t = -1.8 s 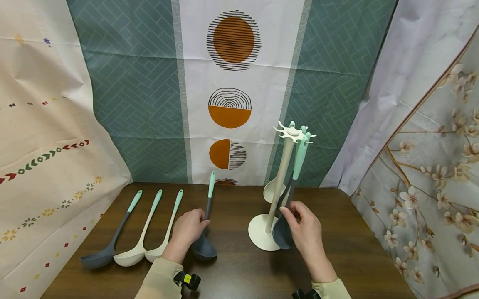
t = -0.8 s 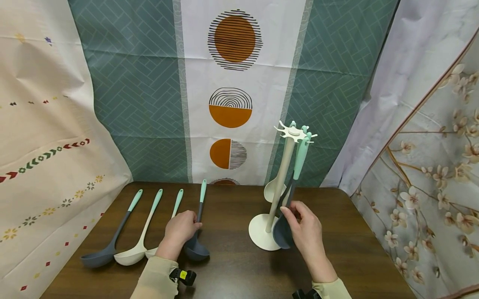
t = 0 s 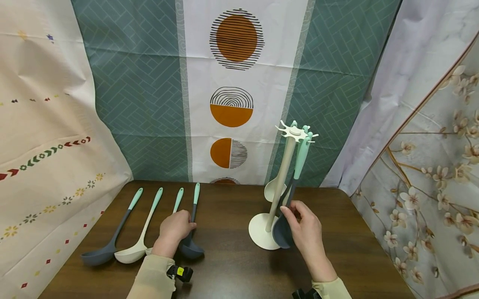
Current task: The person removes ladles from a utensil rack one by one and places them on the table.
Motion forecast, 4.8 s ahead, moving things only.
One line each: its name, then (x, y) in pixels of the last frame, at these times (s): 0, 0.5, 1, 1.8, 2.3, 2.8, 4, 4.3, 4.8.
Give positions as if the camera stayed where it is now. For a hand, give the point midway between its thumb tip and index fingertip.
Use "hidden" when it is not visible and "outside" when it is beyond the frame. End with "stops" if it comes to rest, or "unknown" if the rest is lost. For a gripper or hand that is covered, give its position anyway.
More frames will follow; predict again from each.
white ladle with mint handle: hidden hidden hidden hidden (292, 210) (292, 210) (292, 193) stops
left hand: (190, 229) (187, 231) (185, 232) (186, 217) (192, 210) (206, 206) (240, 205) (252, 204) (270, 206)
right hand: (282, 210) (281, 210) (281, 210) (280, 212) (293, 198) (295, 187) (290, 192) stops

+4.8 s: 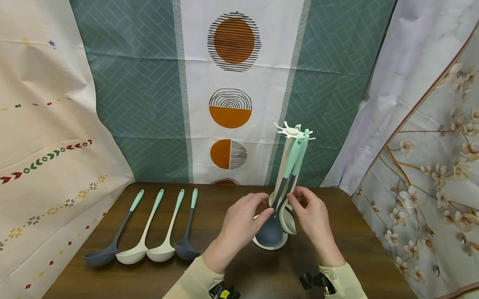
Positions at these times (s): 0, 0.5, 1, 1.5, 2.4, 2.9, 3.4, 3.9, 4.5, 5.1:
dark gray ladle with mint handle: (280, 193) (278, 192) (276, 192) (275, 193) (275, 194) (272, 195) (261, 194) (249, 194) (236, 195) (230, 207)
left hand: (269, 206) (273, 208) (272, 209) (271, 211) (273, 211) (269, 213) (260, 214) (249, 214) (236, 211) (226, 221)

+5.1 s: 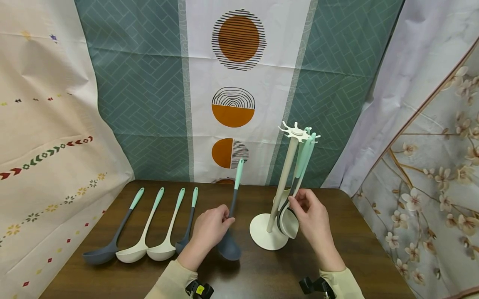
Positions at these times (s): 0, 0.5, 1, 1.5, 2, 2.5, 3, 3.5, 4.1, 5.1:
dark gray ladle with mint handle: (234, 207) (229, 214) (221, 216) (213, 219) (208, 220) (205, 221) (202, 220) (202, 220) (197, 241) (197, 241)
left hand: (228, 221) (224, 227) (219, 226) (213, 227) (209, 228) (206, 228) (203, 230) (203, 230) (207, 218) (217, 211)

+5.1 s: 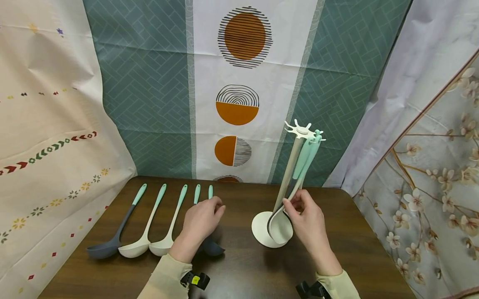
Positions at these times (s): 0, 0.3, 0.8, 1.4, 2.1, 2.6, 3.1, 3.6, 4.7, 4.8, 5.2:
white ladle with mint handle: (293, 191) (290, 191) (288, 191) (288, 190) (288, 190) (288, 190) (288, 190) (280, 187) stops
left hand: (221, 208) (222, 208) (222, 208) (225, 208) (246, 205) (253, 205) (267, 205) (271, 198) stops
right hand: (286, 201) (283, 202) (280, 202) (289, 199) (303, 185) (300, 190) (300, 194) (297, 195) stops

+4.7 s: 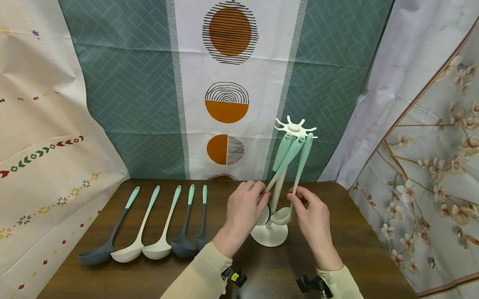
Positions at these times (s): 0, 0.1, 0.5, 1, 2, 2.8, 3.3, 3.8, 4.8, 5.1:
white ladle with mint handle: (271, 184) (271, 184) (270, 186) (270, 189) (260, 191) (241, 191) (232, 194) (227, 200) (226, 210) (225, 211)
left hand: (265, 193) (265, 194) (265, 196) (266, 197) (257, 203) (241, 207) (232, 208) (226, 212) (224, 220) (224, 221)

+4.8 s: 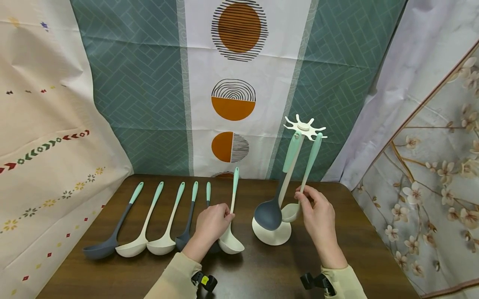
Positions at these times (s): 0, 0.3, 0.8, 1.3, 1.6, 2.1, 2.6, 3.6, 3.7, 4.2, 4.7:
white ladle with mint handle: (232, 208) (231, 209) (227, 210) (224, 212) (224, 212) (223, 212) (222, 213) (223, 232) stops
left hand: (229, 218) (228, 218) (225, 219) (223, 221) (222, 222) (222, 221) (221, 221) (229, 204) (231, 202) (247, 195) (266, 194)

